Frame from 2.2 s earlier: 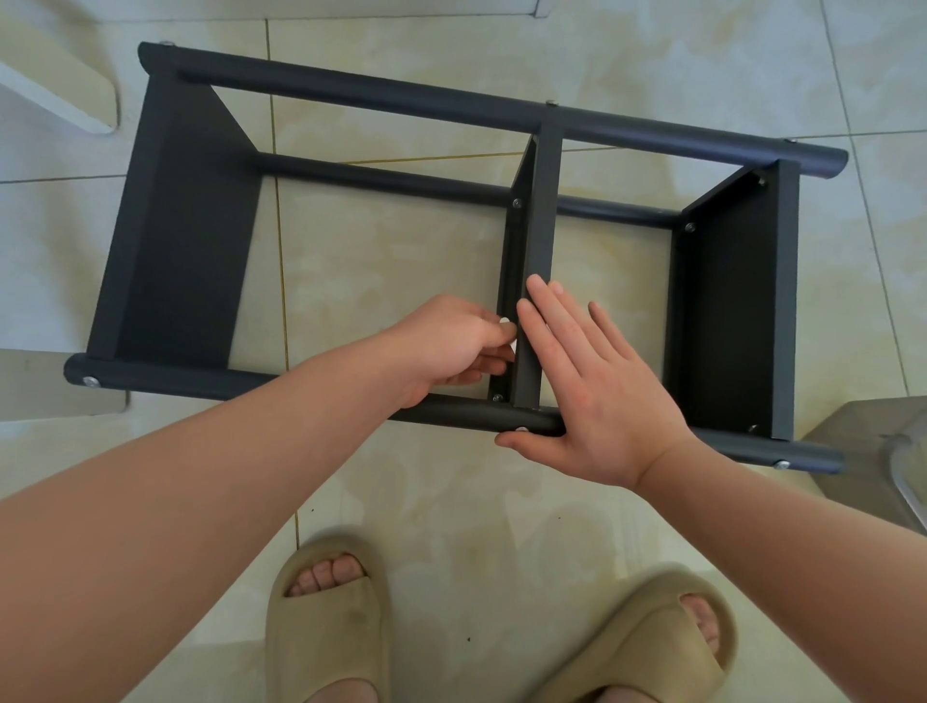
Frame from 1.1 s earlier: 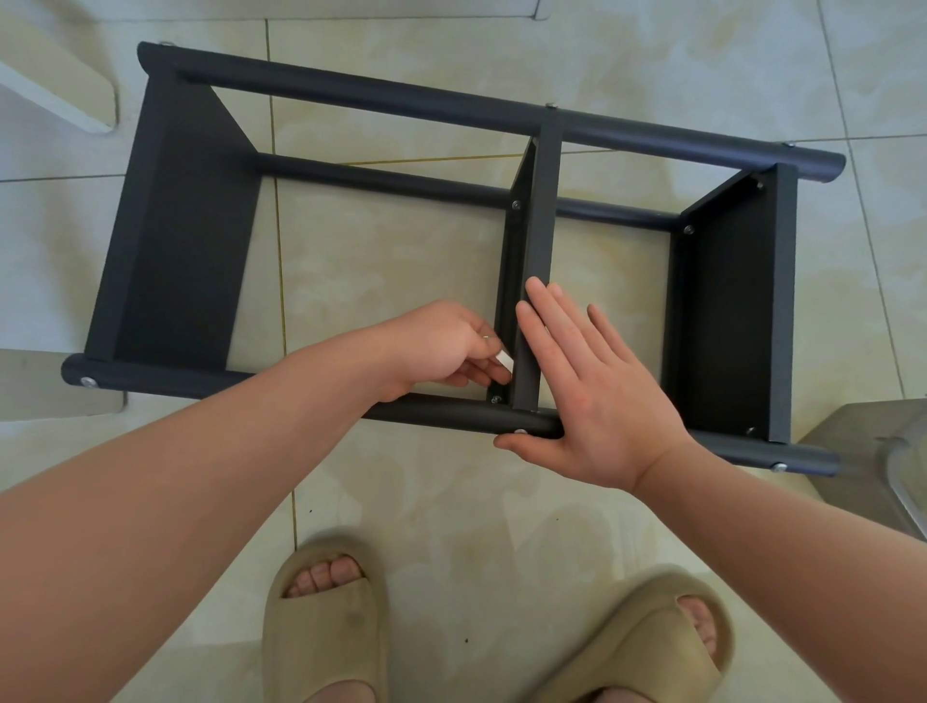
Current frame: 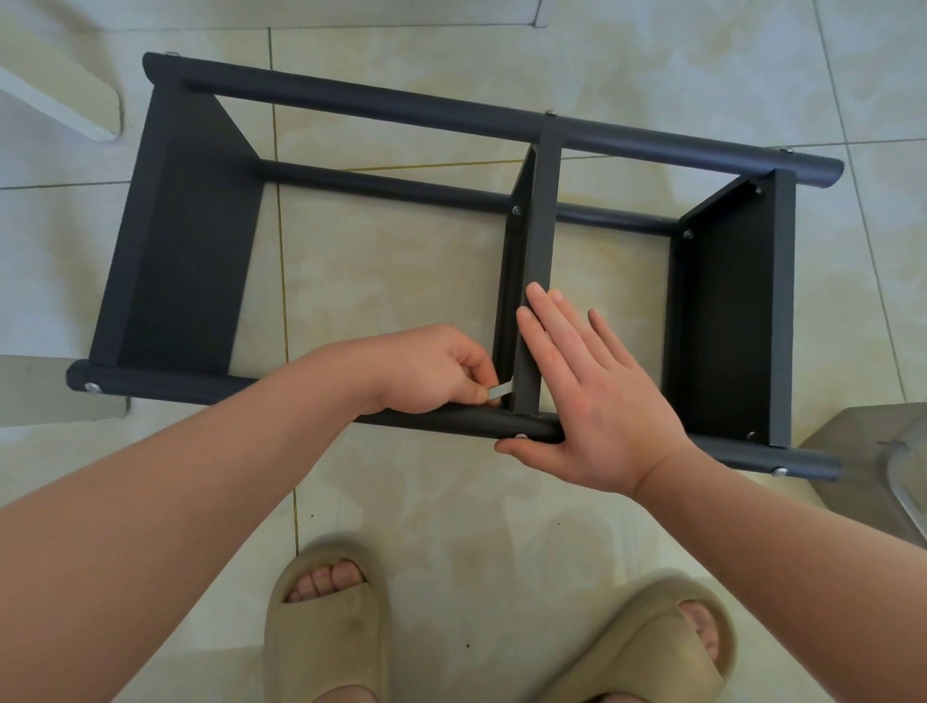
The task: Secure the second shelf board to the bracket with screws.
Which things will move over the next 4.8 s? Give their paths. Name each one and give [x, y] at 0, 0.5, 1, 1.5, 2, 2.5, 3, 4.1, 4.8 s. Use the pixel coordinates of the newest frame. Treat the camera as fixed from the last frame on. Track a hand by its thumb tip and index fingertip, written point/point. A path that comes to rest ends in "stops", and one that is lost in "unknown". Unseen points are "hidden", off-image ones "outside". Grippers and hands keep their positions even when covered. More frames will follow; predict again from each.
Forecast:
black metal three-tier shelf rack: [523, 275] [523, 275] [524, 275] [523, 275] [523, 275] [522, 275] [524, 275] [521, 295] [542, 301]
small silver wrench: [494, 391] [491, 371] [508, 337] [509, 345] [504, 355] [499, 365] [493, 382] [526, 55] [531, 34]
left hand: [486, 394]/[491, 406] [490, 367]/[500, 364] [522, 331]/[512, 333] [522, 342]/[515, 347] [509, 351]/[507, 359] [491, 361]/[500, 366] [481, 384]/[491, 393] [494, 73]/[493, 70] [503, 43]/[479, 61]
right hand: [494, 434]/[528, 309] [495, 433]/[527, 308] [495, 433]/[528, 308] [495, 433]/[527, 308] [494, 433]/[528, 309] [494, 433]/[528, 309] [493, 435]/[527, 310] [601, 175]/[600, 86] [681, 149]/[677, 106]

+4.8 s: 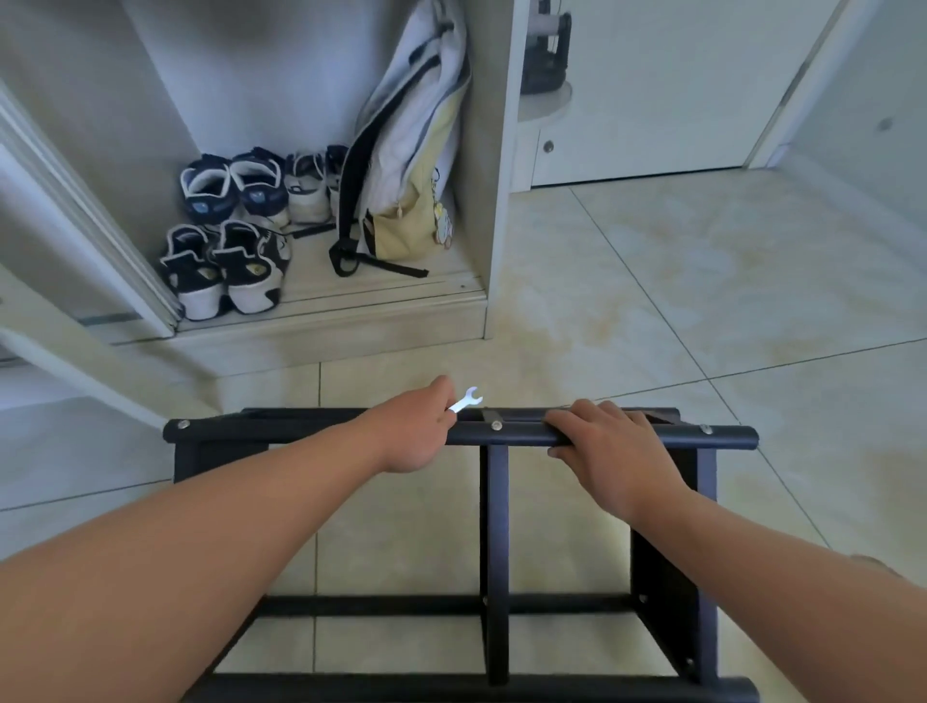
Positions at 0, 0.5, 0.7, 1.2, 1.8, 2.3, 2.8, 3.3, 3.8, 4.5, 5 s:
black metal three-tier shelf rack: [495, 536] [509, 678] outside outside outside outside outside outside stops
small silver wrench: [462, 403] [476, 625] outside outside outside outside outside outside [586, 702] outside outside
left hand: [450, 408]/[439, 417] [441, 642]/[447, 641] outside outside outside outside outside outside [583, 682]/[576, 669] outside outside
right hand: [550, 441]/[546, 417] outside/[598, 647] outside outside outside/[596, 637] outside/[608, 651] outside/[608, 655] outside/[609, 653] stops

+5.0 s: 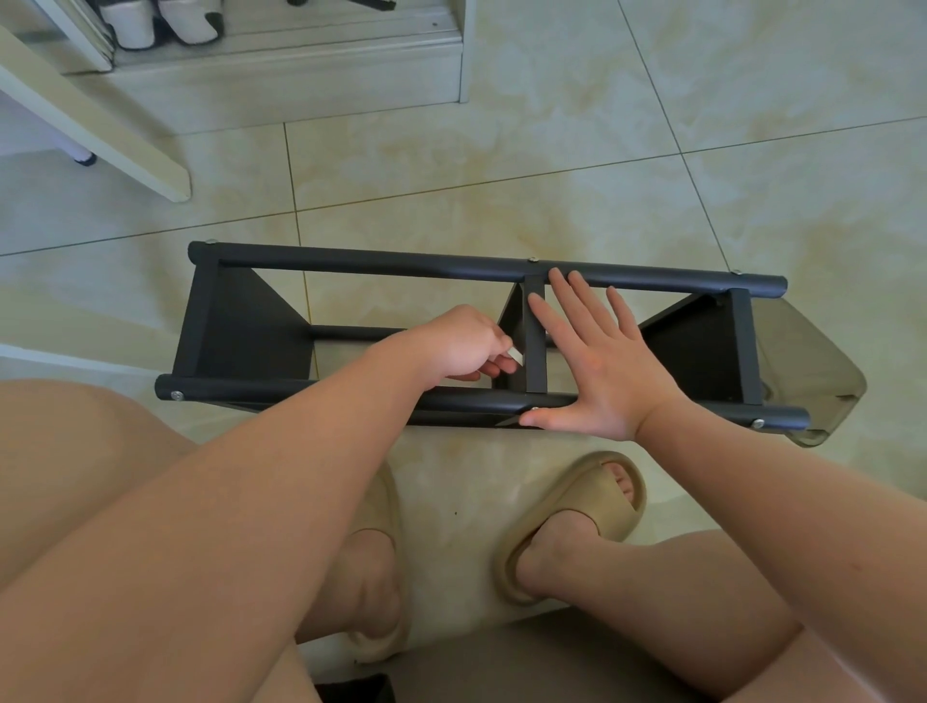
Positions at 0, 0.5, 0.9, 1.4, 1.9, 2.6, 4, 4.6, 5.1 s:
small silver wrench: [514, 354] [510, 364] [511, 379] [504, 368] [515, 350] [515, 346] [508, 369] [500, 368] [514, 347]
left hand: [504, 337]/[512, 349] [498, 356]/[507, 368] [498, 380]/[507, 387] [492, 359]/[503, 367] [513, 339]/[513, 338] [505, 330]/[508, 339] [491, 368]/[503, 380] [488, 364]/[504, 370] [515, 326]/[510, 328]

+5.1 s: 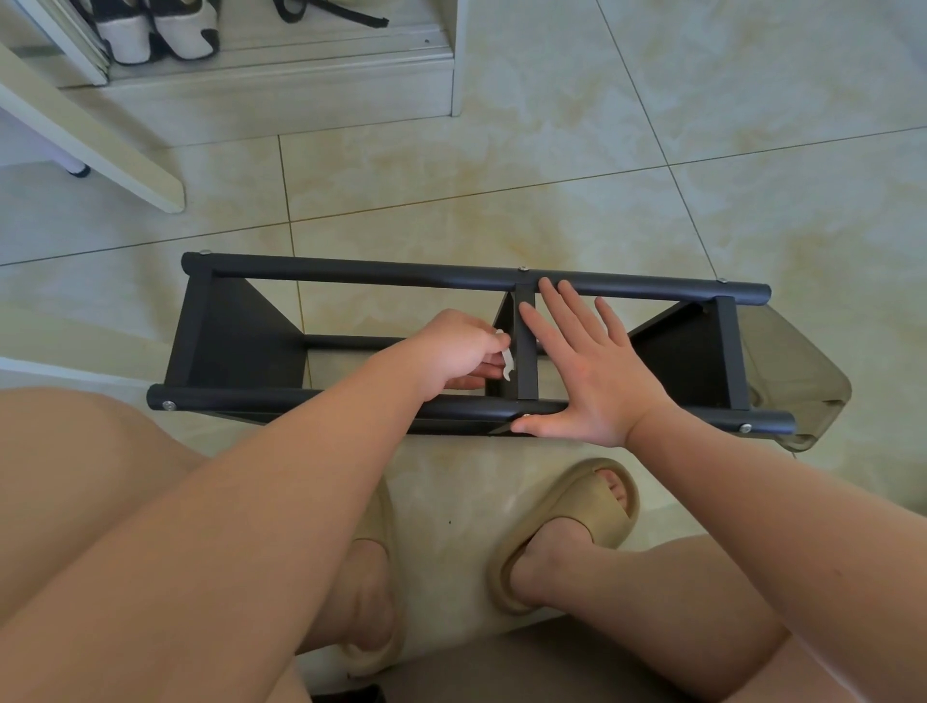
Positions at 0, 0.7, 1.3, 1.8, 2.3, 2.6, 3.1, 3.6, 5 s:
small silver wrench: [505, 355] [506, 361] [507, 360] [502, 367] [500, 383] [499, 383] [505, 350] [508, 348] [504, 365]
left hand: [507, 334]/[502, 336] [503, 344]/[503, 350] [498, 348]/[507, 355] [488, 359]/[504, 368] [482, 385]/[496, 392] [486, 380]/[498, 383] [501, 337]/[501, 341] [499, 330]/[505, 339] [490, 353]/[504, 359]

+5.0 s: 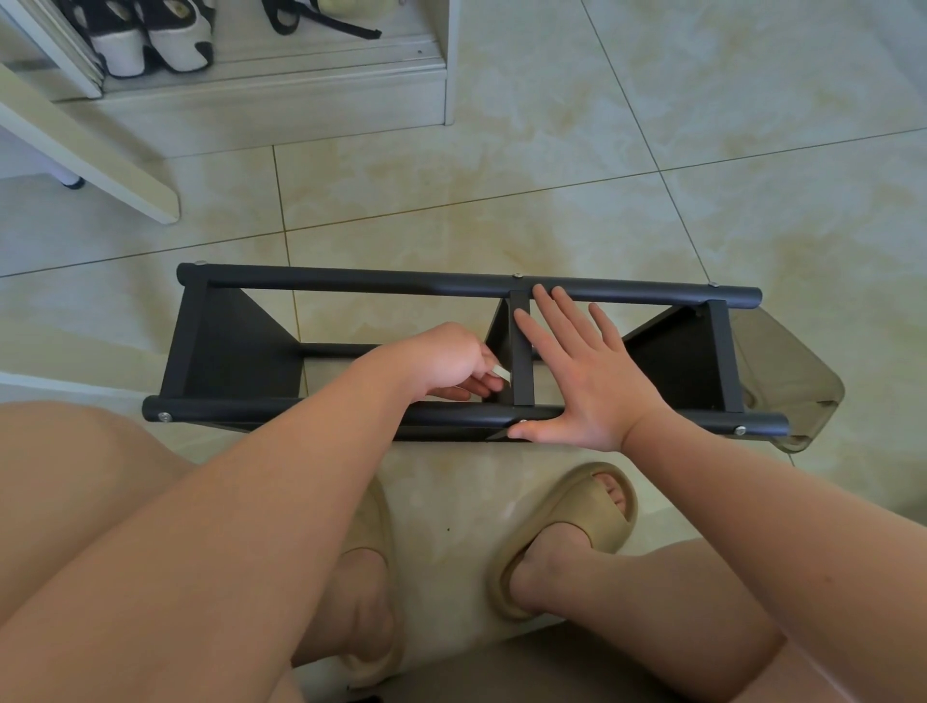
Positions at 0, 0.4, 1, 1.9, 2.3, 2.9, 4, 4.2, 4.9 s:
small silver wrench: [500, 371] [497, 383] [489, 382] [504, 354] [504, 361] [500, 371] [499, 390] [489, 382] [503, 358]
left hand: [486, 360]/[499, 365] [479, 380]/[496, 395] [479, 381]/[486, 387] [501, 342]/[500, 343] [502, 348]/[500, 356] [488, 359]/[499, 368] [488, 391]/[496, 398] [478, 379]/[489, 386] [501, 340]/[496, 343]

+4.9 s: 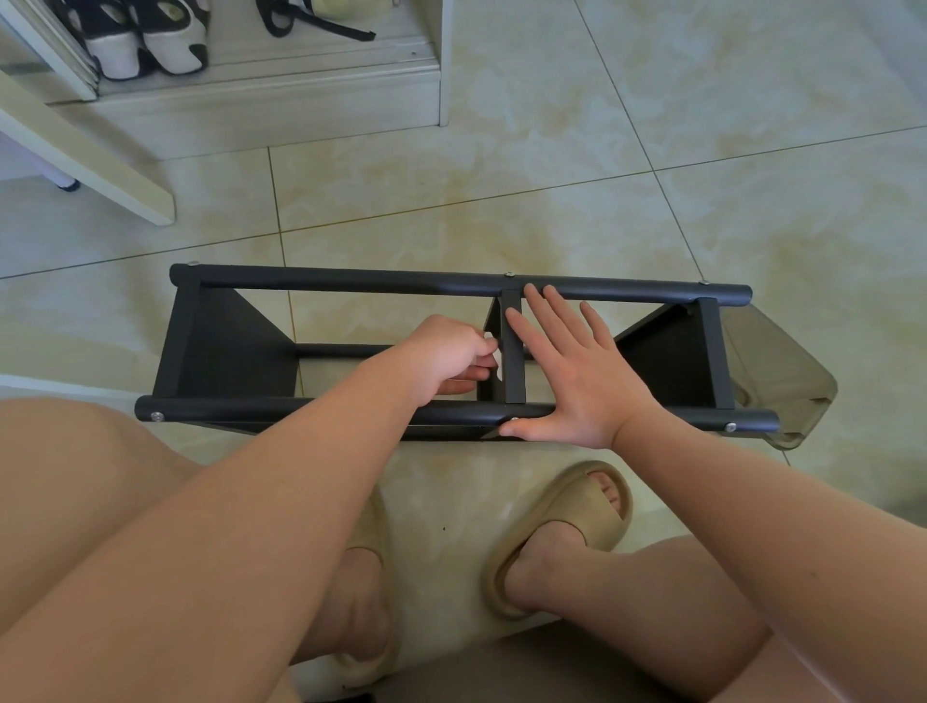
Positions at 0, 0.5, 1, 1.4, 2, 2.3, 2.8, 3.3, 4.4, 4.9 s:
small silver wrench: [495, 357] [496, 353] [497, 361] [494, 366] [490, 380] [491, 386] [477, 381] [492, 366] [494, 362] [491, 370]
left hand: [494, 339]/[489, 342] [491, 332]/[489, 334] [492, 350]/[499, 361] [481, 351]/[493, 360] [470, 382]/[489, 390] [473, 390]/[490, 398] [462, 380]/[471, 389] [492, 348]/[490, 344] [488, 345]/[494, 358] [484, 359]/[490, 372]

